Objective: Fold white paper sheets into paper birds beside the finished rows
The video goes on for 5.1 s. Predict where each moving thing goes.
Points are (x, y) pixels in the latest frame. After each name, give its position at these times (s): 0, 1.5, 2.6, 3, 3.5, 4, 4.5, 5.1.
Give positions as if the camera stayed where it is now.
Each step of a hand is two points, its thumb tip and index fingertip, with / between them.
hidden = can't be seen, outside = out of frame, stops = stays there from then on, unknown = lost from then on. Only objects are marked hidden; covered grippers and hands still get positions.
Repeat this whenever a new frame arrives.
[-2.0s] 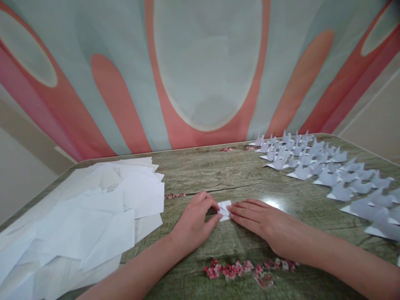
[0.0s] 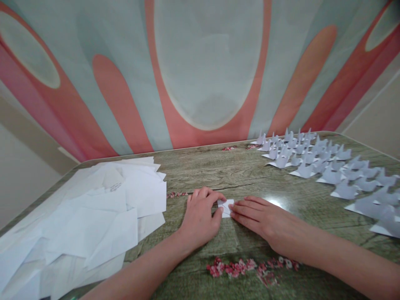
left hand: (220, 208)/(225, 202) (232, 240)/(231, 213) (232, 233)/(222, 207) (235, 234)/(226, 207) (230, 221)/(228, 207) (227, 216)/(229, 210) (226, 215)/(222, 203) (227, 218)/(226, 206)
right hand: (251, 226)/(230, 218) (251, 227)/(230, 217) (249, 229)/(229, 219) (250, 229)/(229, 218) (247, 227)/(232, 220) (242, 214)/(235, 208) (240, 217)/(234, 212) (239, 217)/(238, 219)

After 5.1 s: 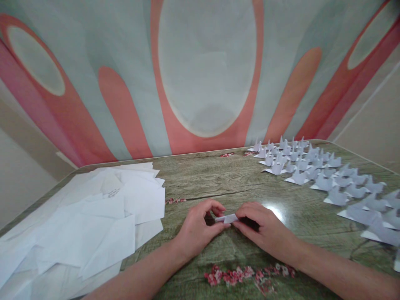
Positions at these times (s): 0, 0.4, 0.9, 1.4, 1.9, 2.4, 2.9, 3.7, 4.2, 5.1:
left hand: (226, 224)/(224, 212) (225, 222)/(230, 218) (227, 225)/(230, 226) (224, 227)/(225, 228) (229, 235)/(226, 235) (226, 227)/(227, 230) (224, 224)/(227, 227) (227, 257)/(234, 228) (226, 256)/(233, 226) (228, 254)/(233, 227)
right hand: (237, 223)/(236, 225) (242, 220)/(237, 223) (241, 227)/(237, 226) (238, 229)/(238, 230) (239, 230)/(237, 231) (240, 226)/(238, 229) (240, 223)/(240, 227) (240, 221)/(240, 227) (241, 221)/(240, 225) (249, 228)/(236, 225)

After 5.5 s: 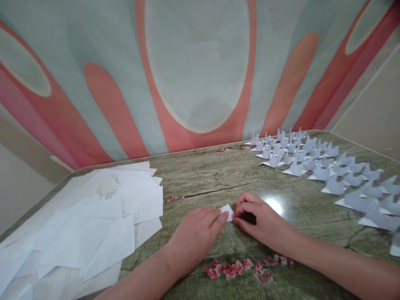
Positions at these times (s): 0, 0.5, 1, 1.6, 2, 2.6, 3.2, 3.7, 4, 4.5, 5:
left hand: (221, 230)/(229, 217) (220, 229)/(224, 225) (220, 231)/(222, 227) (219, 229)/(224, 226) (219, 227)/(224, 223) (220, 227)/(225, 223) (224, 216)/(225, 218) (222, 229)/(232, 218) (226, 237)/(231, 221) stops
right hand: (237, 219)/(237, 221) (241, 222)/(239, 227) (240, 213)/(238, 217) (237, 217)/(234, 219) (240, 218)/(234, 221) (239, 223)/(239, 223) (239, 217)/(238, 222) (240, 217)/(239, 221) (239, 217)/(239, 221) (239, 216)/(239, 219) (248, 217)/(234, 220)

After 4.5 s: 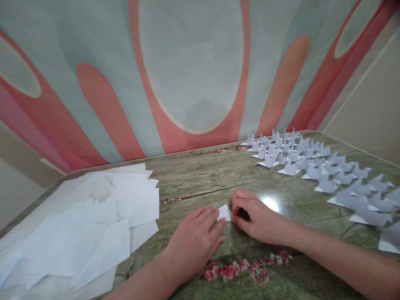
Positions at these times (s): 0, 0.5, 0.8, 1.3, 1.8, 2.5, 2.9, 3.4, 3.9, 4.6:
small folded white paper: (225, 213) (226, 213) (224, 212) (223, 212) (225, 213) (226, 214) (225, 216) (224, 220) stops
left hand: (224, 238)/(228, 222) (223, 239)/(227, 221) (224, 239)/(227, 221) (225, 238)/(227, 221) (224, 237)/(227, 222) (222, 236)/(224, 220) (221, 232)/(222, 218) (219, 224)/(223, 214) (222, 226)/(220, 222) (219, 233)/(221, 222)
right hand: (236, 217)/(236, 220) (245, 218)/(230, 221) (242, 226)/(226, 223) (239, 229)/(231, 226) (242, 230)/(235, 228) (244, 210)/(227, 214) (239, 211)/(221, 209) (234, 221)/(224, 222) (232, 226)/(226, 229) (231, 226)/(225, 227)

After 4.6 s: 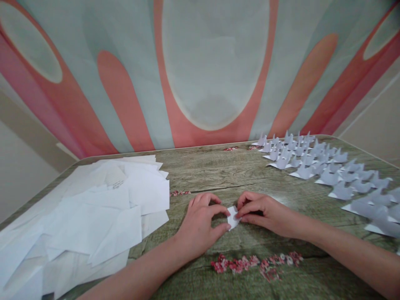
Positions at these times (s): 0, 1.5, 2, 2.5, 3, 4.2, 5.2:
left hand: (229, 228)/(231, 217) (234, 224)/(230, 218) (233, 224)/(230, 219) (235, 226)/(235, 219) (242, 253)/(235, 223) (241, 248)/(236, 223) (240, 256)/(230, 239)
right hand: (242, 222)/(235, 223) (238, 215)/(241, 220) (240, 214)/(239, 217) (239, 214)/(239, 216) (239, 213)/(241, 217) (239, 206)/(238, 200) (235, 210)/(234, 194)

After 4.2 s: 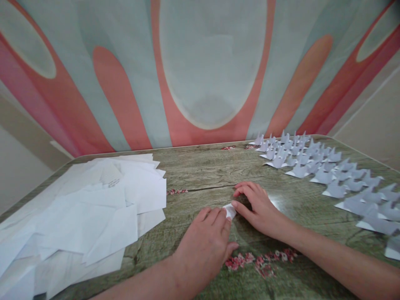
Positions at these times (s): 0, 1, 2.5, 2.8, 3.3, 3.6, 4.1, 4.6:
small folded white paper: (229, 211) (228, 214) (229, 210) (229, 209) (229, 203) (230, 199) (231, 198) (233, 198)
left hand: (237, 246)/(232, 221) (236, 253)/(226, 236) (222, 229)/(232, 220) (223, 229)/(233, 218) (229, 211)/(227, 208) (233, 210)/(226, 195) (233, 210)/(226, 197) (229, 195)/(227, 198)

